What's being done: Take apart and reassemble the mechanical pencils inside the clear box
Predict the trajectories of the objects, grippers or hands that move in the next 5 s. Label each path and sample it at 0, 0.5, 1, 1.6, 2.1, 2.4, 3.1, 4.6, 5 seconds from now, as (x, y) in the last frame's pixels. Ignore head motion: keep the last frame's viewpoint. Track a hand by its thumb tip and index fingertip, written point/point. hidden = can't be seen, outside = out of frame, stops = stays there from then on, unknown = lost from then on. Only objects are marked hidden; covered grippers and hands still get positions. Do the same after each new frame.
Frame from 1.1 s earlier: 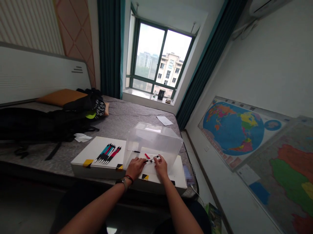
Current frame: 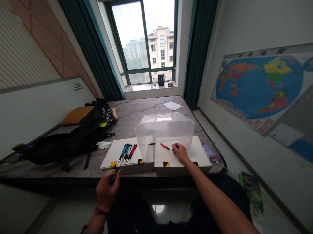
black and white mechanical pencil: (117, 171) (135, 154) (137, 150) (134, 150) stops
left hand: (118, 178)/(114, 177) (135, 154)/(135, 154) (137, 154)/(135, 155) (155, 161)/(157, 159) (155, 147)/(158, 144) (155, 145)/(157, 145) (157, 145)/(158, 144) (160, 148)/(162, 145) (163, 150)/(164, 149)

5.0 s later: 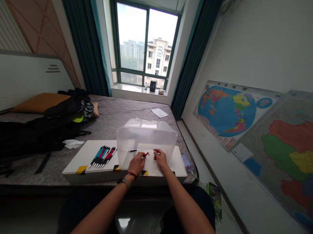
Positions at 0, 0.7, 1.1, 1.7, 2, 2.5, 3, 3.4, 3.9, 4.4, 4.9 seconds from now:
black pencil top with inner tube: (133, 151) (133, 151) (133, 151) (133, 151) (133, 151) (133, 151) (133, 151) (133, 151) (131, 151) (132, 152) (151, 140)
right hand: (155, 151)/(154, 150) (151, 155)/(146, 153) (150, 151)/(149, 146) (154, 151)/(154, 152) (152, 149)/(153, 151) (148, 152)/(147, 153) (147, 151)/(146, 153) (144, 144)/(143, 146) (135, 152)/(134, 150) (135, 150)/(134, 151) (150, 142)/(150, 140)

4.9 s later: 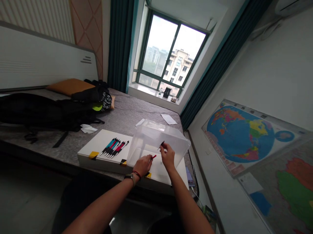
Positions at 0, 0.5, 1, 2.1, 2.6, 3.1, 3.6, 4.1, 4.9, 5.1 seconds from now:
black pencil top with inner tube: (162, 144) (162, 149) (164, 156) hidden hidden hidden hidden hidden hidden hidden
right hand: (162, 146)/(161, 144) (160, 152)/(160, 151) (161, 156)/(161, 157) (163, 157)/(162, 155) (164, 156)/(162, 157) (164, 156)/(163, 157) (166, 156)/(163, 155) (164, 157)/(162, 156) stops

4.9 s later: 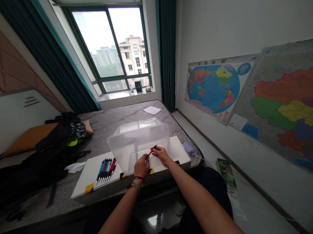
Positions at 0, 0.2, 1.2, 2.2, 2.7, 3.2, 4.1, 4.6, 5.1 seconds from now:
left hand: (148, 158)/(148, 156) (148, 158)/(148, 156) (144, 156)/(146, 153) (146, 152)/(145, 153) (146, 159)/(145, 159) stops

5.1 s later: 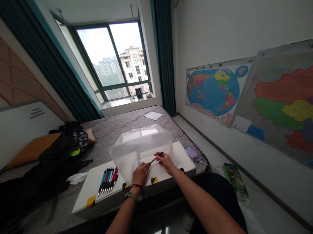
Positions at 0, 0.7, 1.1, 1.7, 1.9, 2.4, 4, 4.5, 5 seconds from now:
red mechanical pencil: (154, 160) (153, 161) (153, 160) (153, 161) (152, 160) (152, 162) (91, 185) (97, 186) (97, 184)
left hand: (149, 166)/(150, 165) (149, 166)/(150, 163) (149, 166)/(151, 162) (149, 166)/(151, 163) (149, 166)/(151, 163) (149, 166)/(149, 164) (86, 176)/(86, 182) (102, 171)/(100, 174) (120, 168)/(119, 169)

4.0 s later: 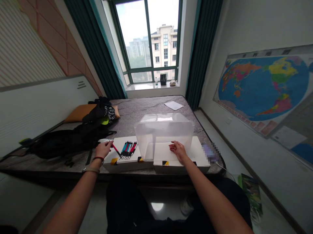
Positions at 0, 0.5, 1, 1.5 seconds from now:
left hand: (113, 142)/(112, 146) (124, 142)/(122, 144) (138, 144)/(137, 144) unknown

